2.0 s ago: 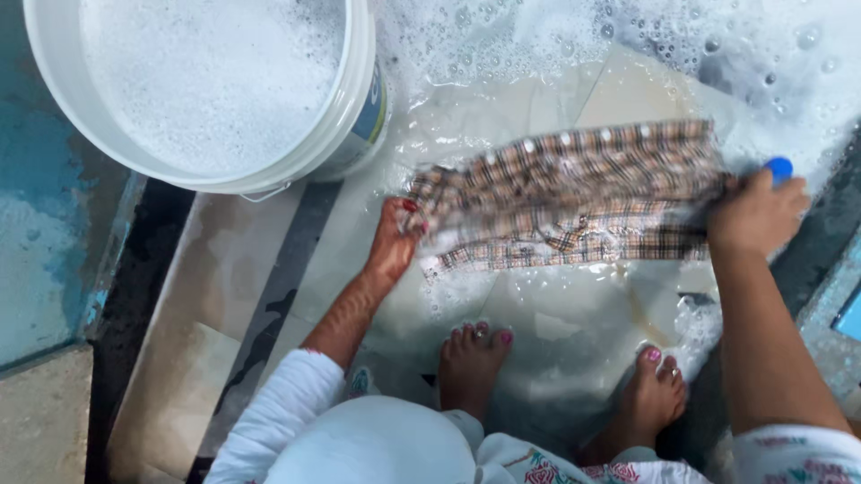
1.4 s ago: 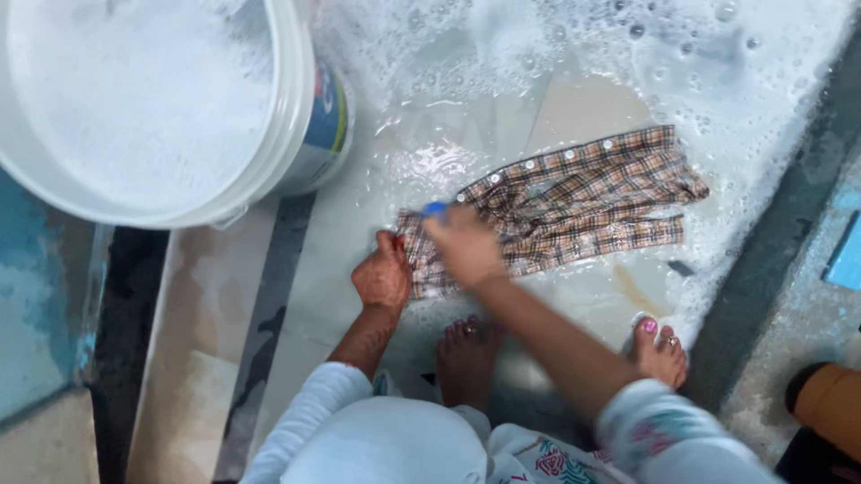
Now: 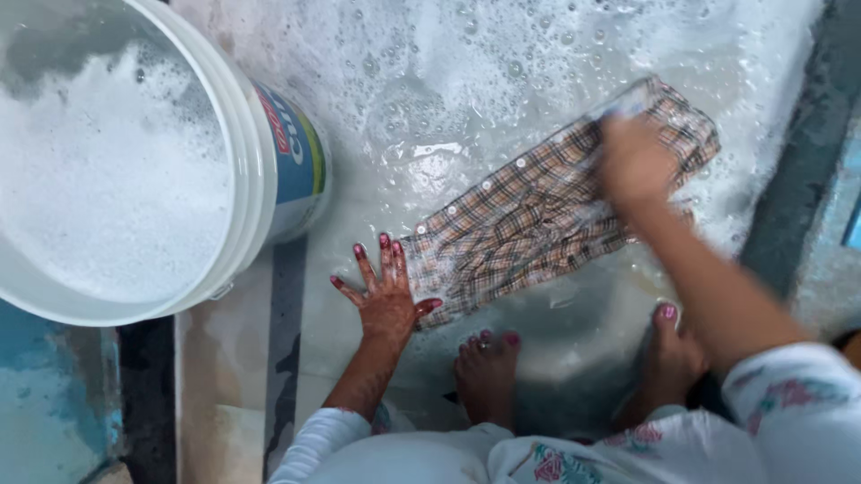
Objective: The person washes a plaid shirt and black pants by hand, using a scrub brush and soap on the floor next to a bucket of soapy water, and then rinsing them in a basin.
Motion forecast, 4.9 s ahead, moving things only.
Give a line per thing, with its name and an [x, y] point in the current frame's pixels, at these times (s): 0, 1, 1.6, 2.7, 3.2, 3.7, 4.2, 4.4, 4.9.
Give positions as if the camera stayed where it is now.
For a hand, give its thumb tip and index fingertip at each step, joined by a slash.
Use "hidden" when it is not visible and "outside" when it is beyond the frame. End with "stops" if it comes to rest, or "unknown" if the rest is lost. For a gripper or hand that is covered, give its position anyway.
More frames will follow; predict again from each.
plaid shirt: [552, 208] [578, 207] [580, 198] [554, 218] [563, 222] [554, 217] [563, 215] [588, 208] [596, 217]
blue scrub brush: [612, 124] [437, 279] [452, 279] [637, 89] [653, 74] [668, 58] [590, 174] [440, 285] [527, 209]
left hand: [442, 303]/[397, 245] [440, 320]/[399, 247] [446, 315]/[401, 245] [440, 330]/[397, 252] [432, 322]/[396, 258] [399, 266]/[402, 252] [451, 305]/[443, 286] [444, 303]/[407, 257] [456, 317]/[396, 260]
right hand: [609, 143]/[610, 134] [453, 287]/[450, 283] [471, 291]/[465, 286] [605, 128]/[621, 99] [736, 96]/[755, 60] [663, 102]/[659, 96] [592, 200]/[594, 180] [463, 295]/[455, 288] [535, 233]/[531, 225]

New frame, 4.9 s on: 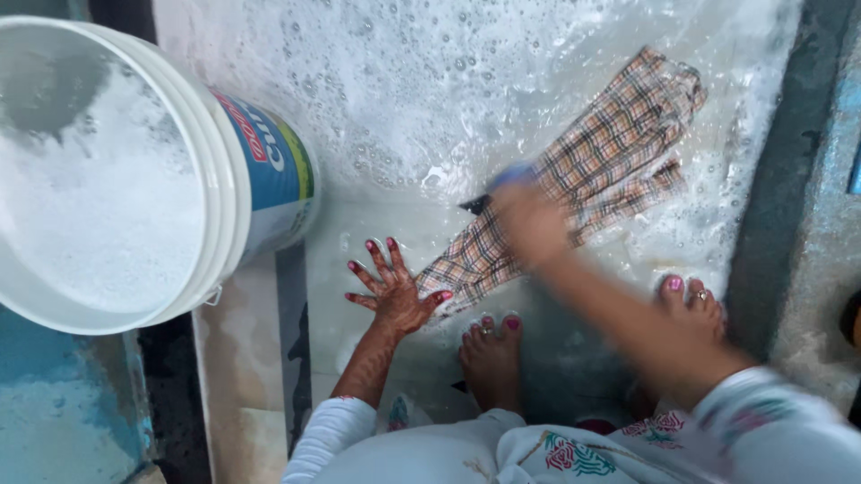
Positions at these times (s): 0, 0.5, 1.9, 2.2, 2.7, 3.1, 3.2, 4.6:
plaid shirt: [585, 181] [569, 192] [585, 164] [577, 193] [591, 174] [595, 171] [579, 173] [600, 166]
blue scrub brush: [513, 180] [689, 62] [501, 185] [594, 177] [446, 262] [531, 153] [453, 229] [454, 278]
left hand: [451, 295]/[388, 244] [447, 304]/[388, 248] [443, 293]/[388, 239] [445, 304]/[392, 242] [437, 305]/[389, 242] [442, 304]/[389, 242] [441, 301]/[389, 241] [433, 291]/[432, 266]
right hand: [522, 204]/[517, 196] [655, 95]/[661, 84] [510, 209]/[501, 197] [591, 206]/[583, 198] [473, 275]/[459, 268] [555, 178]/[548, 156] [490, 238]/[477, 219] [466, 288]/[459, 280]

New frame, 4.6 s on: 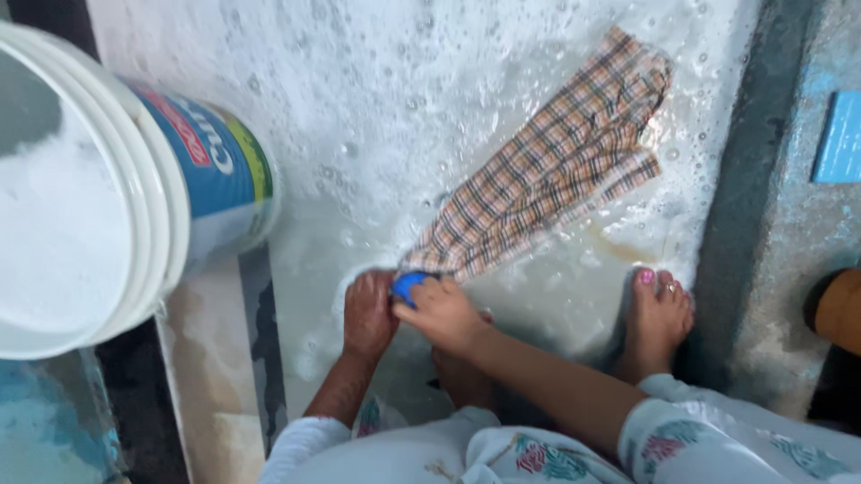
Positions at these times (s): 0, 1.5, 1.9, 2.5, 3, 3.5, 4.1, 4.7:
plaid shirt: [552, 168] [492, 217] [477, 196] [254, 429] outside outside stops
blue scrub brush: [413, 286] [540, 107] [630, 145] outside stops
left hand: [396, 299]/[393, 274] [365, 310]/[356, 318] [369, 294]/[359, 290] [153, 436]/[143, 410] [97, 431]/[71, 422] outside outside outside
right hand: [427, 295]/[421, 287] [546, 126]/[541, 111] [612, 140]/[649, 102] [373, 261]/[364, 243] outside outside outside outside

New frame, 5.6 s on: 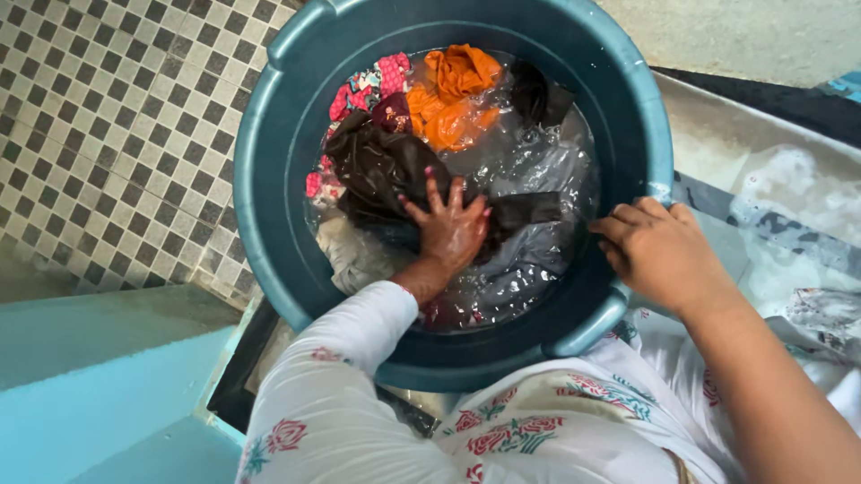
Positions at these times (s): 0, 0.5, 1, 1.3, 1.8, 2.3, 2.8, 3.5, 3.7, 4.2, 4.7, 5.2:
black pants: [397, 181] [399, 177] [604, 242] [834, 286] outside hidden hidden hidden hidden outside hidden hidden
left hand: [488, 220]/[484, 201] [487, 207]/[483, 198] [679, 144]/[660, 143] outside/[839, 147] outside unknown
right hand: [610, 255]/[597, 228] [614, 257]/[602, 234] [675, 273]/[667, 235] [713, 295]/[763, 232] outside unknown

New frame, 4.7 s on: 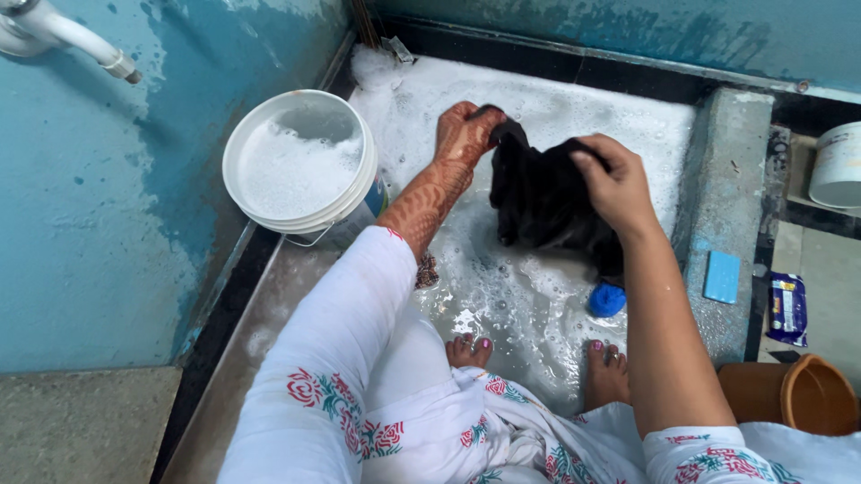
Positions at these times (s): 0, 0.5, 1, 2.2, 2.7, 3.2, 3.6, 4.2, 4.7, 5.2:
black pants: [554, 195] [545, 213] [549, 210] [537, 135] [503, 194] [529, 208] [507, 217] [511, 212] [517, 213] [521, 216]
left hand: [505, 114]/[496, 116] [565, 134]/[570, 137] [559, 110]/[560, 94] [418, 29]/[409, 24] [480, 104]/[477, 98] [484, 123]/[482, 121] [459, 162]/[425, 173] [495, 206]/[489, 221] [488, 215]/[480, 226] [485, 223]/[480, 233]
right hand: [569, 160]/[564, 155] [565, 144]/[579, 145] [563, 192]/[568, 181] [622, 112]/[588, 94] [514, 212]/[505, 185] [492, 206]/[497, 194] [506, 202]/[513, 198] [505, 211]/[509, 209] [502, 216]/[502, 214] [501, 219]/[501, 218]

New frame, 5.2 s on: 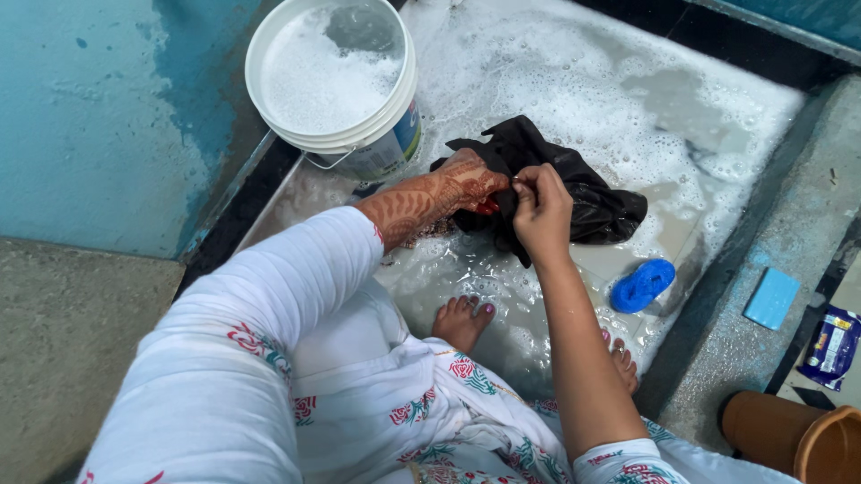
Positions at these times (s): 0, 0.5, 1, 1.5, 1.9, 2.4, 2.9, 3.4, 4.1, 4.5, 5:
black pants: [549, 186] [550, 187] [548, 192] [553, 188] [559, 189] [555, 191] [542, 196] [563, 211] [552, 217] [541, 239] [514, 224]
left hand: [508, 182]/[499, 191] [503, 188]/[493, 198] [519, 180]/[504, 189] [514, 175]/[496, 185] [514, 176]/[502, 184] [515, 177]/[503, 184] [474, 182]/[462, 163] [545, 174]/[540, 171] [575, 172]/[576, 167] [577, 205]/[588, 176] [499, 124]/[541, 103]
right hand: [522, 183]/[523, 181] [517, 184]/[523, 181] [532, 183]/[541, 174] [524, 180]/[529, 173] [519, 182]/[521, 176] [522, 187]/[526, 174] [538, 222]/[524, 197] [538, 238]/[542, 225] [571, 202]/[568, 200] [600, 180]/[589, 191] [562, 262]/[576, 236]

